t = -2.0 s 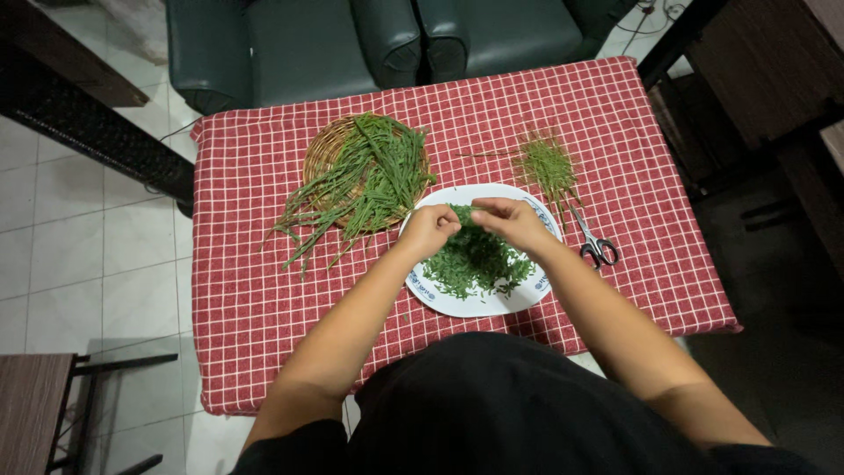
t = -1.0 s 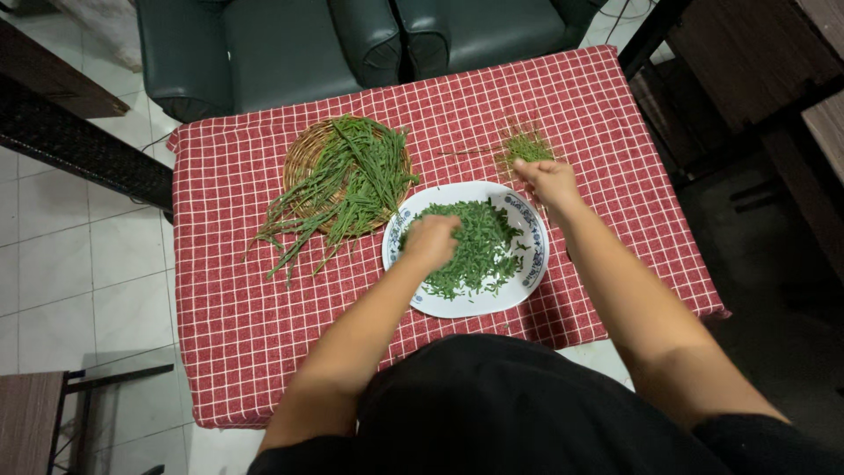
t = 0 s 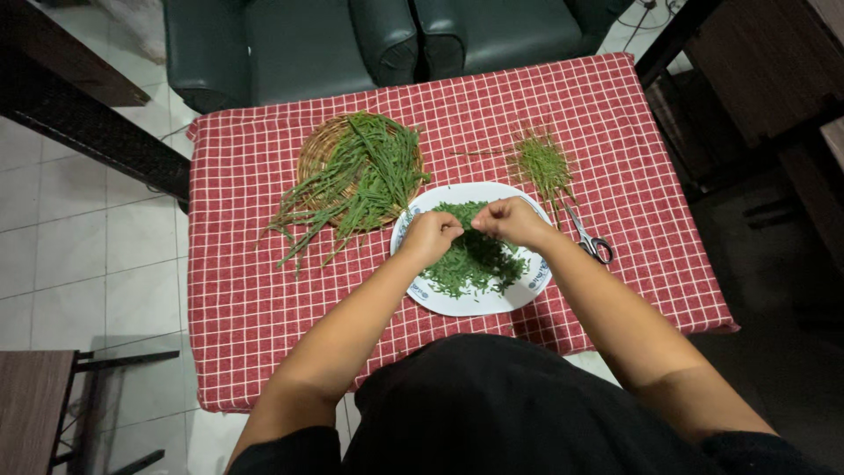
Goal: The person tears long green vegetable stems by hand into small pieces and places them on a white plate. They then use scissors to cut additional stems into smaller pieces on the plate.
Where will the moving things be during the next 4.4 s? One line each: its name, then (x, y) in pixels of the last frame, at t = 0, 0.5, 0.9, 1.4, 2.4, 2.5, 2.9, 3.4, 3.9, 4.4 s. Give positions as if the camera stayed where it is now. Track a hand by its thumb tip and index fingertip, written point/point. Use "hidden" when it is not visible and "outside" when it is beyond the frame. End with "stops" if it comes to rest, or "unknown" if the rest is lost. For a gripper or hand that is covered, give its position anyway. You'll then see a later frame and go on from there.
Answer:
small green sprig: (467, 227) (453, 227) (445, 220) (470, 208) hidden hidden hidden hidden hidden hidden
left hand: (460, 232)/(457, 229) (451, 234)/(450, 225) (440, 223)/(439, 218) (463, 220)/(462, 222) (487, 220)/(484, 216) (485, 220)/(482, 214) (452, 237)/(453, 221) (459, 232)/(458, 228) stops
right hand: (475, 224)/(477, 226) (457, 231)/(456, 230) (473, 224)/(470, 207) (476, 200)/(476, 203) (513, 190)/(512, 197) (499, 203)/(501, 202) (480, 211)/(487, 216) (475, 226)/(477, 234) stops

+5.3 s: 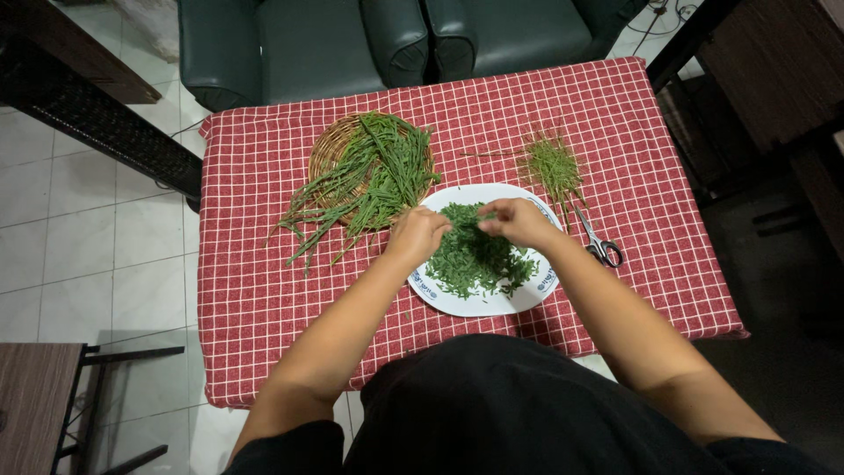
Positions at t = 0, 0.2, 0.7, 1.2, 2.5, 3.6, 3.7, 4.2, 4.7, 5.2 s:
small green sprig: (462, 223) (470, 224) (552, 151) hidden hidden hidden hidden hidden hidden hidden
small green sprig: hidden hidden hidden (481, 235) (469, 225) (502, 208) (534, 183) hidden hidden hidden
left hand: (449, 228)/(449, 227) (467, 225)/(466, 221) (490, 264)/(475, 263) (482, 241)/(480, 237) (466, 221)/(464, 222) (475, 218)/(469, 217) (469, 244)/(459, 243) (456, 266)/(455, 263) (474, 242)/(470, 232) (480, 238)/(477, 238)
right hand: (483, 230)/(480, 217) (474, 228)/(474, 226) (548, 169)/(556, 145) (486, 231)/(483, 233) (470, 239)/(476, 227) (504, 210)/(506, 207) (532, 183)/(536, 184) (507, 212)/(504, 199) (482, 235)/(483, 235) (486, 232)/(487, 233)

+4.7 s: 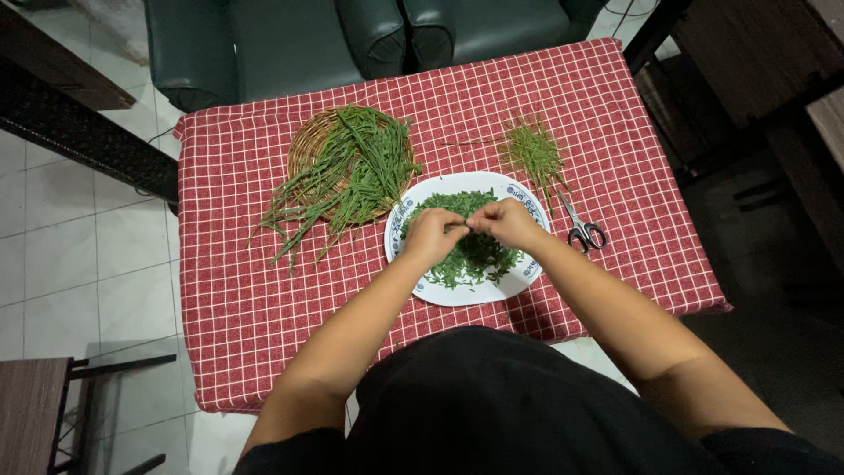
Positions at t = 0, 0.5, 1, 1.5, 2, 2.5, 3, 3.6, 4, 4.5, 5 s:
small green sprig: (466, 224) (469, 221) (462, 228) (453, 220) (464, 220) (465, 216) (467, 223) (540, 156) hidden hidden hidden
left hand: (463, 231)/(459, 221) (468, 227)/(465, 226) (452, 234)/(449, 230) (442, 224)/(442, 221) (439, 218)/(441, 215) (440, 215)/(440, 213) (461, 226)/(462, 222) (467, 241)/(466, 212) (462, 220)/(466, 204) (435, 263)/(446, 241) (455, 220)/(458, 211)
right hand: (471, 224)/(472, 223) (475, 220)/(476, 221) (478, 224)/(478, 214) (469, 224)/(465, 215) (469, 226)/(465, 221) (472, 220)/(471, 216) (472, 226)/(473, 224) (539, 155)/(541, 151) (511, 210)/(512, 195) (480, 273)/(478, 225) (487, 224)/(480, 211)

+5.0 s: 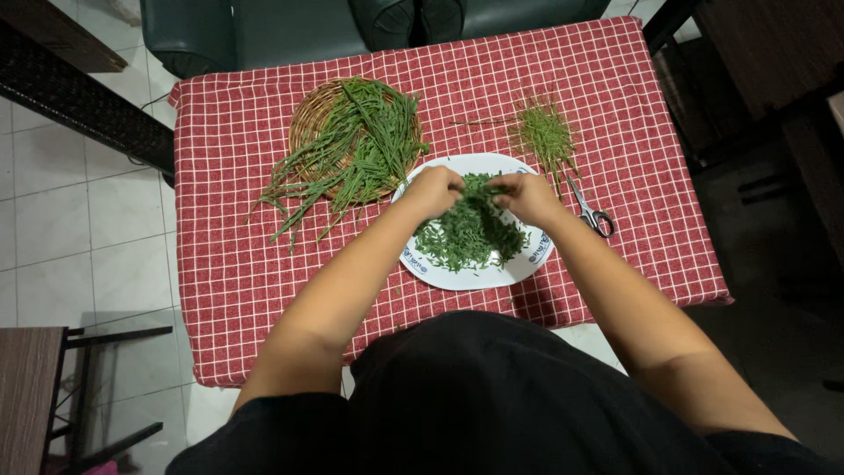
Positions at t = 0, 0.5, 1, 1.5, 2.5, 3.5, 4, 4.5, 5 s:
black-handled scissors: (588, 214) (588, 214) (588, 214) (588, 214) (588, 214) (574, 199) (583, 178) (512, 166) (507, 168)
long leafy green stem: hidden hidden hidden hidden hidden (422, 131) (480, 132) (467, 131) (467, 117)
left hand: (460, 196)/(464, 187) (439, 206)/(435, 202) (402, 201)/(397, 202) (377, 158)/(370, 163) (365, 139)/(359, 142) (427, 170)/(427, 164) (468, 172)/(468, 167) (452, 170)/(453, 168) (454, 172)/(455, 172)
right hand: (494, 202)/(486, 188) (496, 215)/(496, 196) (471, 226)/(468, 208) (469, 213)/(473, 209) (395, 184)/(398, 191) (575, 212)/(588, 204) (579, 205)/(598, 190) (522, 196)/(537, 150) (518, 193)/(528, 165)

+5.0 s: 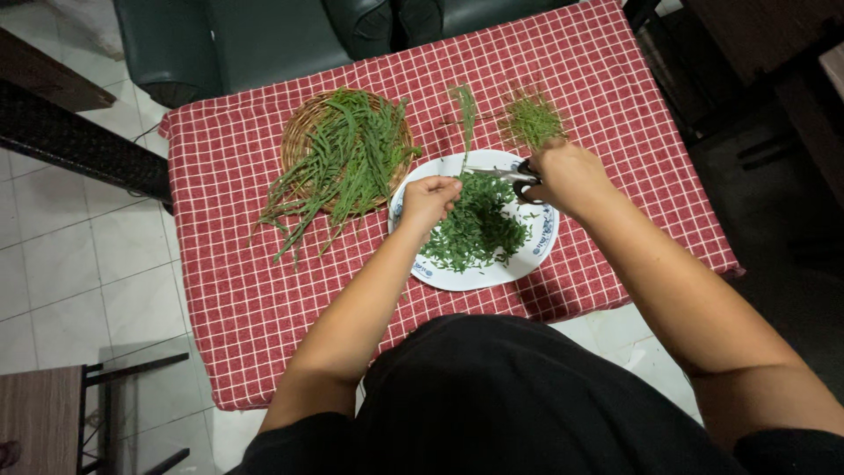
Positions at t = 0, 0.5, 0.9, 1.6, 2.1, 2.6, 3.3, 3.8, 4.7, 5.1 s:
black-handled scissors: (512, 177) (495, 193) (494, 197) (518, 175) (501, 156) (521, 147) (517, 179) (509, 147) (523, 184) (516, 181)
long leafy green stem: (467, 131) (464, 171) (472, 169) (477, 164) (495, 161) (503, 157) (495, 153) (484, 182) (478, 165) (480, 169)
left hand: (459, 186)/(459, 186) (448, 195)/(443, 193) (446, 197)/(441, 194) (462, 203)/(458, 201) (483, 199)/(478, 198) (488, 194)/(489, 193) (470, 190)/(475, 192) (470, 206)/(472, 201) (464, 198)/(466, 198) (464, 197)/(466, 198)
right hand: (527, 203)/(533, 173) (513, 221)/(523, 186) (508, 227)/(522, 196) (513, 195)/(521, 197) (495, 174)/(497, 177) (506, 164)/(515, 170) (536, 204)/(545, 176) (494, 159)/(500, 172) (539, 218)/(550, 173) (536, 214)/(548, 175)

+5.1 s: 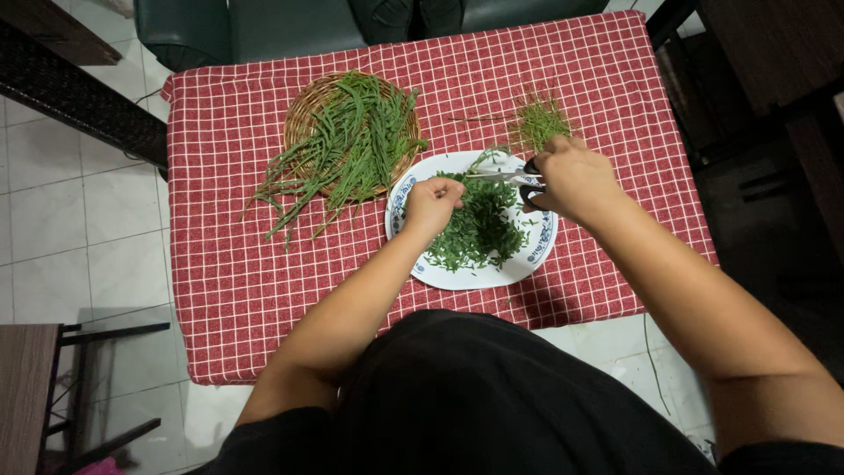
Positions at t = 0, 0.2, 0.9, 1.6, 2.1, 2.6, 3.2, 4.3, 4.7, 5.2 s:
black-handled scissors: (516, 178) (518, 177) (525, 181) (498, 185) (496, 153) (524, 172) (508, 175) (520, 175) stops
long leafy green stem: (480, 161) (474, 150) (485, 152) (456, 143) (485, 149) (455, 153) (460, 153) (471, 161) stops
left hand: (460, 188)/(463, 190) (458, 188)/(461, 189) (458, 190)/(465, 193) (434, 185)/(442, 180) (465, 196)/(472, 195) (447, 186)/(447, 184) (453, 187)/(453, 184) (454, 185)/(458, 185) stops
right hand: (531, 213)/(548, 175) (532, 215)/(550, 171) (535, 210)/(554, 181) (479, 186)/(484, 196) (468, 160)/(469, 167) (532, 217)/(551, 171) (523, 214)/(537, 168) (527, 219)/(546, 172) (530, 215)/(550, 169) (528, 216)/(553, 175)

